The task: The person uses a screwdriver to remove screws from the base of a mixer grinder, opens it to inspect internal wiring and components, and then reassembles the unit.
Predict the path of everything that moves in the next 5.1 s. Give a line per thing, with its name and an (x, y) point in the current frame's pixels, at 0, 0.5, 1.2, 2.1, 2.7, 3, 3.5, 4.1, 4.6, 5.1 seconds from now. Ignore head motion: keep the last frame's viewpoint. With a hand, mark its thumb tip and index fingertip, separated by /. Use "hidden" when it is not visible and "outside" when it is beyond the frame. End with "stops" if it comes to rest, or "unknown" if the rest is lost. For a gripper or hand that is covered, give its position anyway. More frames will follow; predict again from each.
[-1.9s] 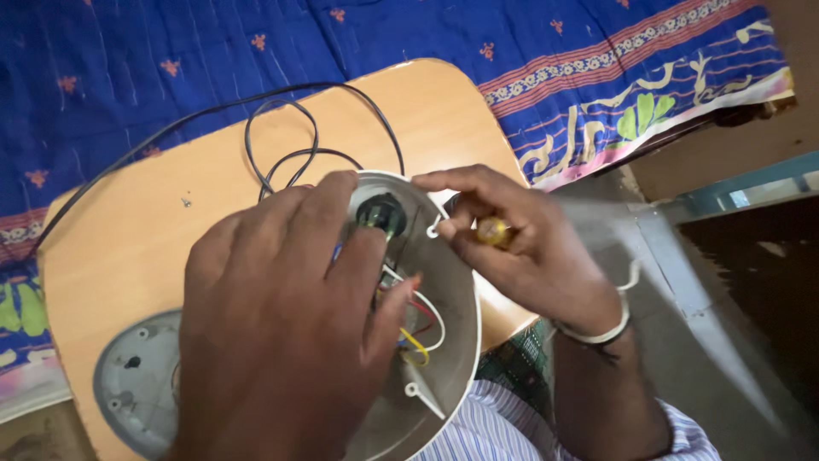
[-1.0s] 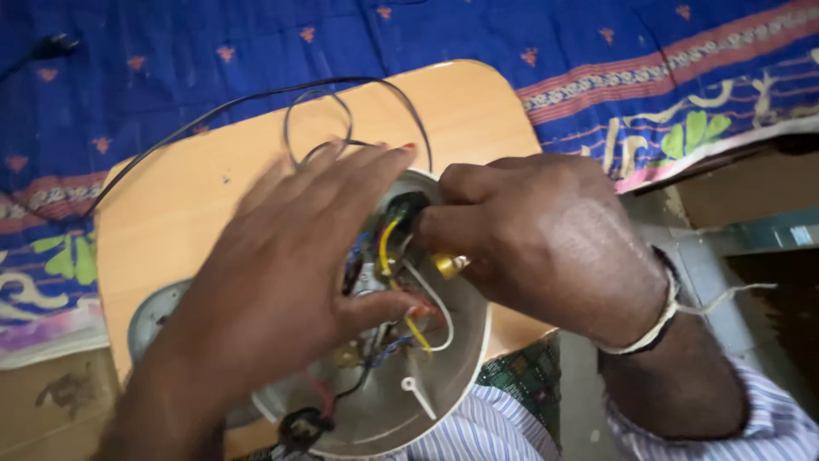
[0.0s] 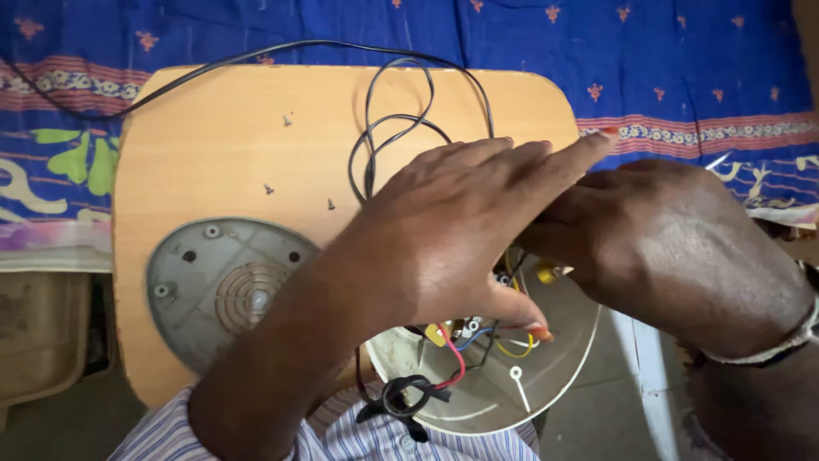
yellow-handled screwdriver: (548, 273) (549, 263) (584, 238) (710, 394) (678, 360) (693, 291) (751, 260) (610, 213) (525, 69) (568, 215)
grey vented base cover: (237, 295) (237, 295) (237, 295) (237, 295) (237, 295) (251, 318) (77, 203) outside hidden hidden
white mixer grinder body with motor and wiring: (484, 318) (489, 315) (496, 316) (503, 327) stops
left hand: (531, 337)/(597, 131) (525, 344)/(589, 145) (544, 355)/(620, 139) (461, 209)/(438, 204) (212, 282)/(176, 217) (202, 277)/(195, 247) outside (118, 317)/(76, 198) (109, 409)/(66, 149) (45, 284)/outside
right hand: (565, 262)/(542, 243) (572, 245)/(554, 214) (599, 247)/(561, 210) (610, 386)/(601, 351) (655, 381)/(656, 336) (751, 319)/(639, 284) (660, 246)/(639, 231) (577, 214)/(526, 150) (456, 41)/outside (524, 211)/(545, 176)

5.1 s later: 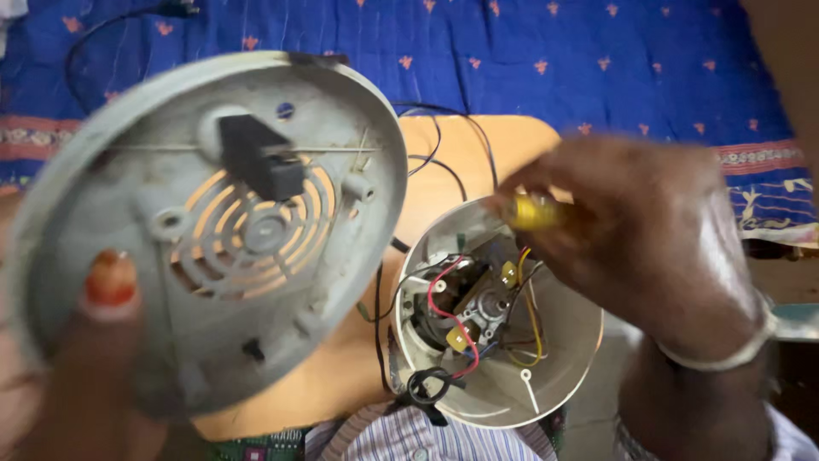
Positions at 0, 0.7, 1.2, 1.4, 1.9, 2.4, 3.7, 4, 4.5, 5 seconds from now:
yellow-handled screwdriver: (537, 211) (478, 245) (583, 227) (579, 251) (570, 302) (605, 316) (543, 324) (542, 325) (534, 330) (533, 337)
grey vented base cover: hidden (277, 278) (297, 266) (322, 275) (324, 284) (365, 255) (349, 259) (352, 267) (359, 280) (389, 275)
left hand: (158, 267)/(96, 208) (297, 305)/(262, 263) (313, 296)/(266, 250) (333, 301)/(288, 265) (330, 314)/(304, 243) (374, 312)/(381, 302) (322, 301)/(313, 233) (319, 298)/(320, 236) (344, 311)/(328, 244) (372, 323)/(369, 256)
right hand: (505, 211)/(518, 184) (463, 259)/(462, 225) (518, 239)/(515, 231) (491, 267)/(503, 246) (478, 270)/(497, 256) (498, 273)/(527, 276) (462, 270)/(473, 258) (465, 268)/(472, 255) (464, 269)/(485, 269) (458, 260)/(483, 269)

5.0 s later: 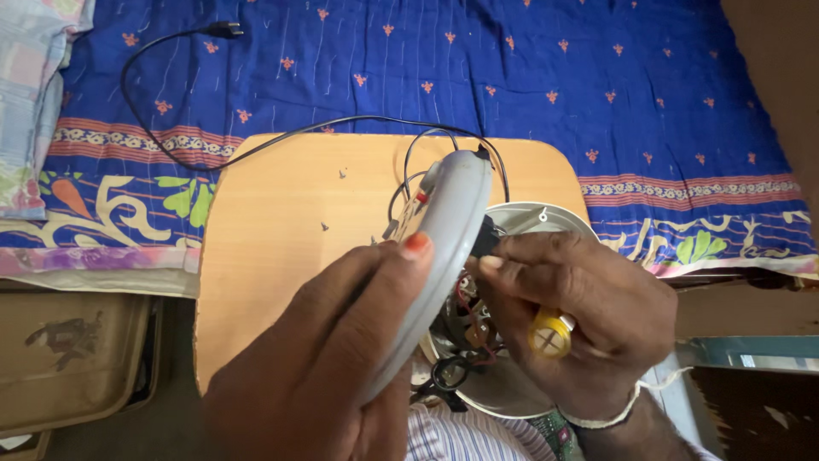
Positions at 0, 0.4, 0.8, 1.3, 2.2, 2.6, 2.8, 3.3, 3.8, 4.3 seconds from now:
yellow-handled screwdriver: (549, 336) (561, 335) (522, 312) (401, 327) (632, 292) (616, 335) (624, 351) (626, 351) (618, 357) (622, 359)
grey vented base cover: (433, 262) (419, 266) (375, 282) (341, 301) (405, 294) (450, 290) (449, 286) (446, 280) stops
left hand: (404, 313)/(411, 248) (363, 322)/(379, 242) (343, 299)/(342, 239) (258, 375)/(292, 310) (379, 330)/(371, 281) (420, 335)/(432, 296) (422, 347)/(437, 308) (413, 368)/(443, 317) (430, 351)/(452, 317) (436, 353)/(435, 312)
right hand: (481, 262)/(505, 270) (479, 267)/(510, 266) (444, 309)/(478, 276) (420, 329)/(393, 297) (527, 286)/(549, 274) (536, 295)/(543, 279) (541, 300)/(551, 289) (540, 304)/(555, 287) (544, 303)/(553, 293) (544, 295)/(553, 288)

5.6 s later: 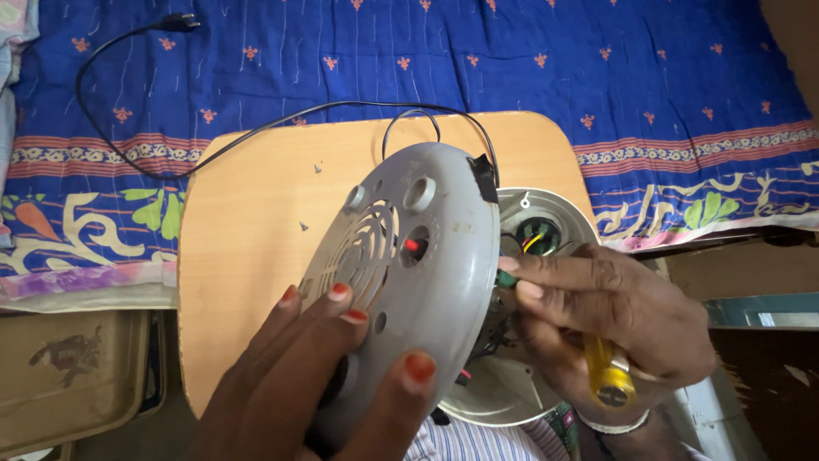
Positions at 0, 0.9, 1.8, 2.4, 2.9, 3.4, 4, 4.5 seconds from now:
yellow-handled screwdriver: (608, 369) (624, 358) (647, 292) (628, 299) (626, 306) (606, 347) (569, 335) (544, 342)
grey vented base cover: (403, 288) (409, 289) (421, 285) (411, 284) (408, 283) (394, 267) stops
left hand: (417, 379)/(417, 358) (435, 385)/(400, 346) (491, 435)/(427, 376) (475, 428)/(380, 365) (450, 422)/(357, 360) (431, 357)/(431, 357) (375, 311)/(383, 304) (381, 305)/(375, 296)
right hand: (528, 306)/(531, 292) (529, 294)/(542, 287) (553, 308)/(573, 305) (537, 315)/(558, 308) (524, 313)/(548, 309) (523, 296)/(528, 288) (500, 286)/(507, 276) (491, 262)/(503, 253)

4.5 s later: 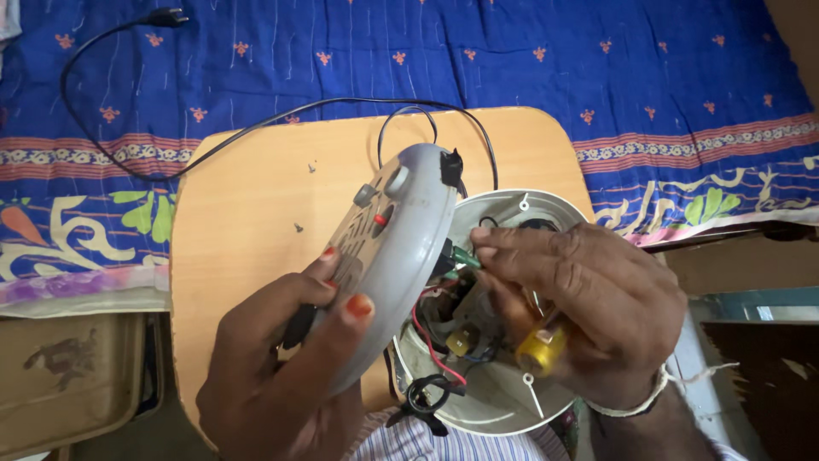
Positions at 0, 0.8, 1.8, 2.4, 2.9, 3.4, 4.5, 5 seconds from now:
yellow-handled screwdriver: (543, 347) (518, 332) (567, 271) (669, 182) (633, 249) (689, 205) (551, 400) outside
grey vented base cover: (384, 266) (360, 266) (466, 259) (499, 271) (474, 319) (490, 277) (421, 238) (425, 219)
white mixer grinder body with motor and wiring: (493, 314) (493, 314) (493, 314) (493, 314) hidden hidden (527, 335) (476, 351)
left hand: (375, 311)/(367, 303) (303, 289)/(309, 250) (531, 395)/(512, 215) (359, 404)/(350, 204) (368, 355)/(346, 231) (372, 322)/(312, 246) (321, 314)/(247, 241) (365, 366)/(283, 246)
right hand: (487, 265)/(499, 256) (471, 281)/(485, 254) (484, 205)/(501, 176) (584, 145)/(607, 129) (550, 217)/(569, 179) (606, 170)/(626, 130) (501, 400)/(539, 343) (442, 460)/(442, 403)

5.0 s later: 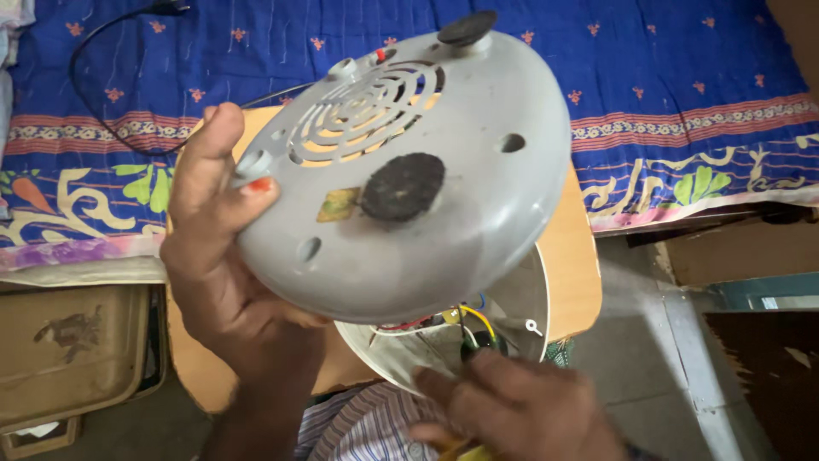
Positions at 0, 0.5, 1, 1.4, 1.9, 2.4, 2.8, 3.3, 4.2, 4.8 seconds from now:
yellow-handled screwdriver: (468, 452) (573, 227) hidden hidden hidden hidden hidden (492, 305) (730, 306) (565, 294)
grey vented base cover: (403, 179) (388, 232) (413, 232) (398, 230) (395, 217) (412, 224) (415, 206) (413, 205) (416, 240) (410, 226)
white mixer grinder body with motor and wiring: (461, 320) (512, 353) (502, 371) stops
left hand: (338, 322)/(262, 205) (246, 263)/(238, 255) (298, 266)/(260, 253) (316, 291)/(257, 254) (326, 290)/(265, 247) (347, 288)/(290, 249) (330, 308)/(285, 226) (334, 304)/(286, 222) (347, 299)/(289, 249) (337, 318)/(274, 248)
right hand: (427, 428)/(428, 373) (526, 227)/(526, 185) (524, 275)/(524, 239) (476, 263)/(470, 233) (474, 307)/(501, 276) (491, 316)/(483, 281) (467, 310)/(476, 279) (499, 311)/(491, 270) (608, 237)/(620, 230) (514, 279)/(538, 272)

